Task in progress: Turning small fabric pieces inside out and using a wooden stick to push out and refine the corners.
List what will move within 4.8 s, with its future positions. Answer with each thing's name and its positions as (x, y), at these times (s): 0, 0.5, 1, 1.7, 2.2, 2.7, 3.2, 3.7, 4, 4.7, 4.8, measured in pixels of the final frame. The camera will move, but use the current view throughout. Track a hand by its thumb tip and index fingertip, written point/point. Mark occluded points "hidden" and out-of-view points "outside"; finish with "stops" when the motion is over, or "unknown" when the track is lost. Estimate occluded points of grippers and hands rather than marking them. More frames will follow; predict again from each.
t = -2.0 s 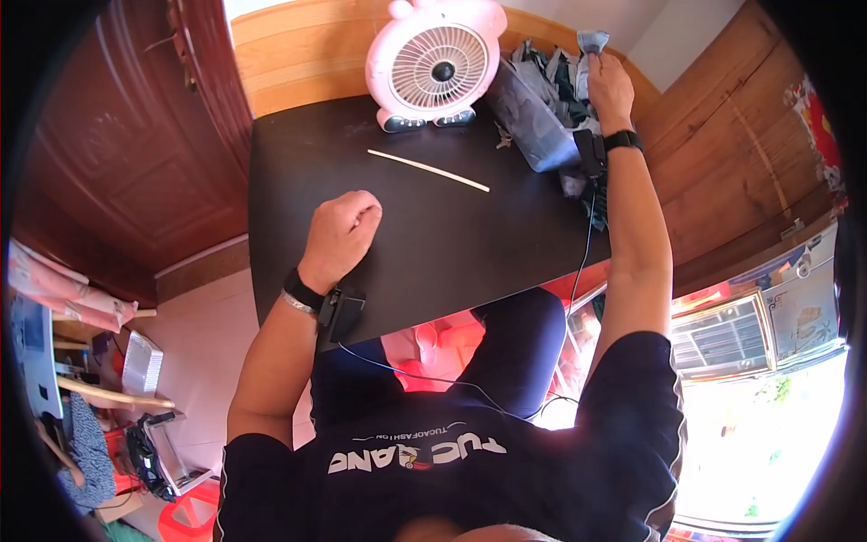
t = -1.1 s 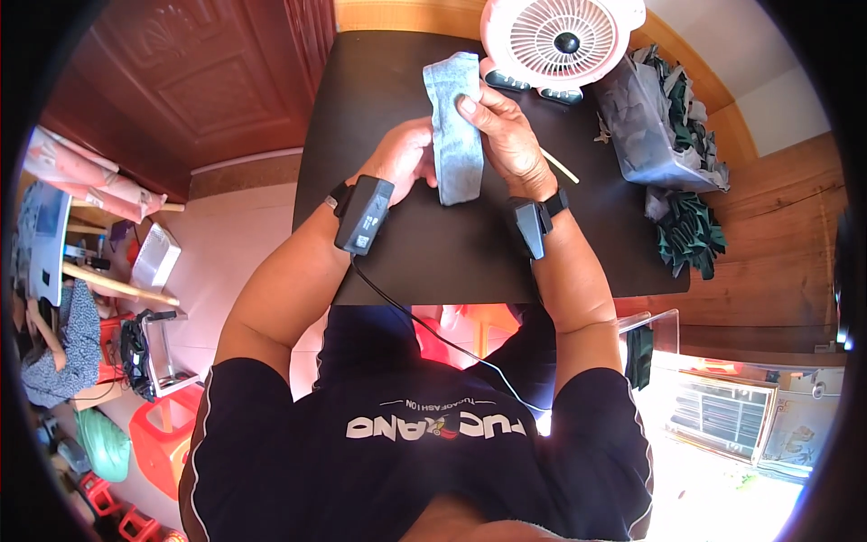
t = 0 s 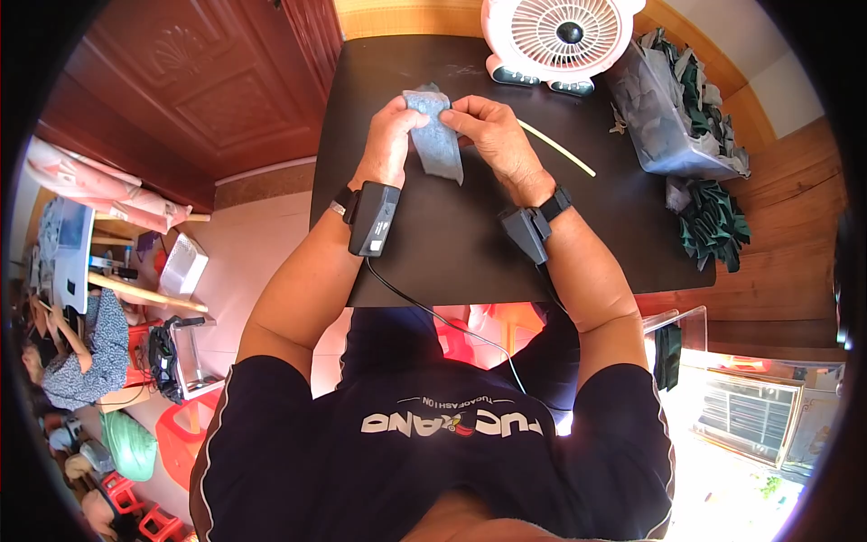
grey-blue and dark green fabric piece: (433, 131) (436, 123) (439, 133) (432, 129) (430, 101) (415, 97) (439, 118) (434, 104) (427, 101) (422, 132) (422, 132)
left hand: (423, 115)/(434, 104) (405, 102)/(409, 101) (426, 114)/(430, 123) (419, 111)/(423, 114) (418, 111)/(417, 118) (415, 107)/(422, 110) (425, 115)/(428, 124) (416, 113)/(416, 117) (415, 112)/(412, 119) (412, 96)/(424, 99) (411, 95)/(423, 96)
right hand: (443, 115)/(442, 121) (445, 113)/(449, 119) (439, 128)/(438, 127) (442, 120)/(446, 111) (443, 129)/(431, 115) (442, 111)/(432, 92) (441, 120)/(443, 113) (442, 131)/(431, 120) (420, 138)/(423, 121) (428, 135)/(425, 126) (429, 136)/(424, 126)

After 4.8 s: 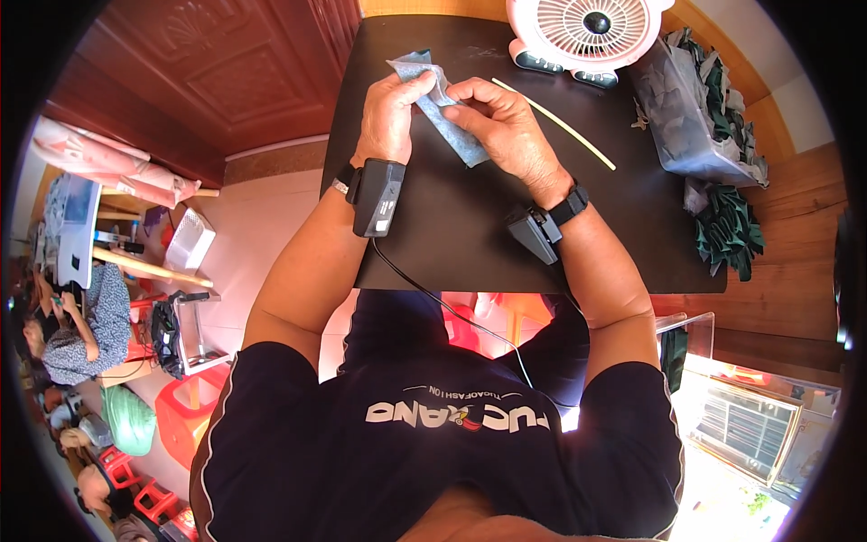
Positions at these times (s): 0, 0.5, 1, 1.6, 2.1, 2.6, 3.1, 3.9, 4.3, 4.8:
grey-blue and dark green fabric piece: (439, 111) (425, 93) (443, 63) (449, 79) (446, 111) (434, 77) (440, 108) (436, 134) (439, 129) (460, 133)
left hand: (429, 74)/(441, 76) (403, 76)/(434, 70) (427, 78)/(434, 53) (447, 117)/(447, 121) (459, 116)/(464, 98) (446, 101)/(463, 89) (437, 91)/(462, 87) (438, 103)/(447, 108) (430, 95)/(445, 102) (440, 107)/(449, 110)
right hand: (447, 116)/(442, 106) (444, 126)/(431, 109) (439, 139)/(434, 78) (459, 126)/(440, 79) (462, 100)/(441, 99) (452, 97)/(432, 96) (448, 114)/(438, 105) (447, 134)/(435, 123) (443, 121)/(435, 113) (458, 112)/(447, 112)

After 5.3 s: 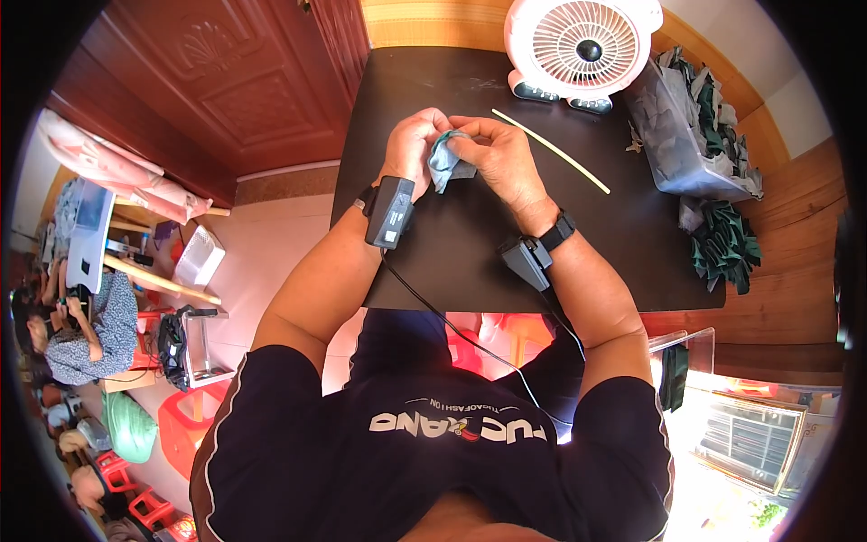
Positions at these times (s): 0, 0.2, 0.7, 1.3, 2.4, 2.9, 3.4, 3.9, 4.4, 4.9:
grey-blue and dark green fabric piece: (446, 159) (452, 155) (473, 143) (462, 148) (467, 155) (463, 167) (467, 159) (458, 154) (461, 147) (452, 152)
left hand: (437, 133)/(444, 132) (437, 131)/(444, 132) (462, 136)/(463, 131) (447, 132)/(453, 126) (462, 146)/(462, 138) (460, 152)/(457, 145) (467, 141)/(463, 137) (450, 130)/(450, 130) stops
right hand: (452, 142)/(452, 135) (453, 138)/(453, 131) (477, 126)/(479, 127) (466, 139)/(469, 133) (470, 139)/(476, 134) (467, 153)/(473, 148) (472, 132)/(479, 126) (462, 144)/(465, 129) (462, 131)/(467, 120) (467, 127)/(466, 111)

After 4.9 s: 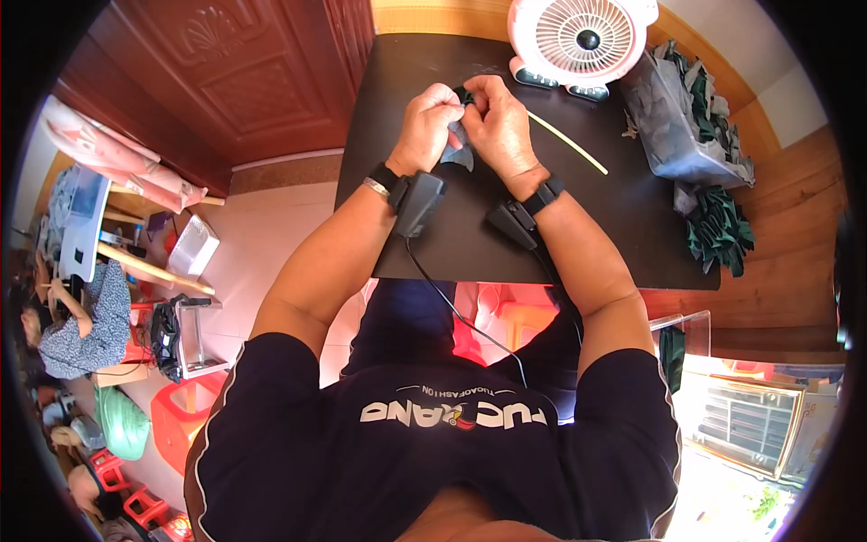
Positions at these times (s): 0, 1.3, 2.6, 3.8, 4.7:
left hand: (460, 107)/(462, 114) (447, 112)/(454, 105) (446, 111)/(453, 106) (443, 113)/(451, 114) (458, 117)/(461, 116)
right hand: (472, 109)/(472, 94) (482, 98)/(476, 96) (472, 111)/(466, 106) (464, 127)/(467, 123) (476, 104)/(476, 98)

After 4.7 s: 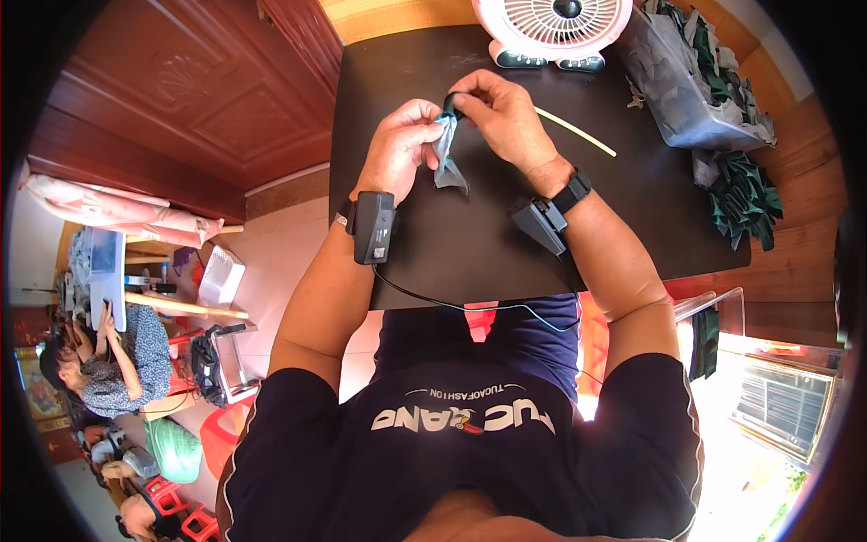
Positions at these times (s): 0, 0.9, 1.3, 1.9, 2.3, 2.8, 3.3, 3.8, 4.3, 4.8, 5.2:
grey-blue and dark green fabric piece: (446, 142) (443, 151) (468, 151) (473, 157) stops
left hand: (436, 124)/(439, 122) (441, 128)/(449, 128) (443, 133)/(452, 130) stops
right hand: (454, 104)/(453, 97) (463, 95)/(464, 91) (456, 100)/(456, 99) (449, 110)/(448, 112) (456, 118)/(454, 123) stops

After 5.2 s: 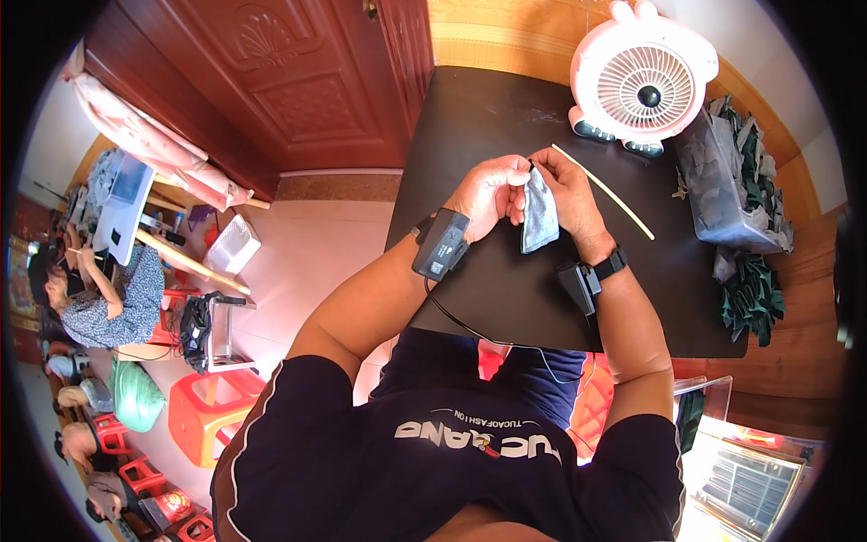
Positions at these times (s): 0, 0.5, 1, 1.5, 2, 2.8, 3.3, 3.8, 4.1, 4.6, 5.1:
grey-blue and dark green fabric piece: (539, 210) (509, 186) (520, 192) (501, 171) (483, 160) (519, 140) (506, 164) (511, 161) (508, 166) (496, 157) (508, 154)
left hand: (522, 173)/(530, 182) (502, 157)/(515, 156) (510, 166)/(516, 158) (497, 150)/(495, 150) (474, 145)/(480, 148) (486, 144)/(495, 147) (497, 152)/(500, 157) (513, 168)/(516, 159) (502, 173)/(510, 164) (497, 156)/(498, 153) (506, 156)/(506, 153)
right hand: (533, 164)/(531, 167) (538, 154)/(540, 154) (523, 161)/(523, 162) (520, 166)/(526, 163) (525, 172)/(526, 166) (508, 176)/(513, 162) (518, 169)/(535, 161) (518, 165)/(524, 154) (519, 166)/(519, 163) (516, 163)/(520, 165) (506, 179)/(514, 175)

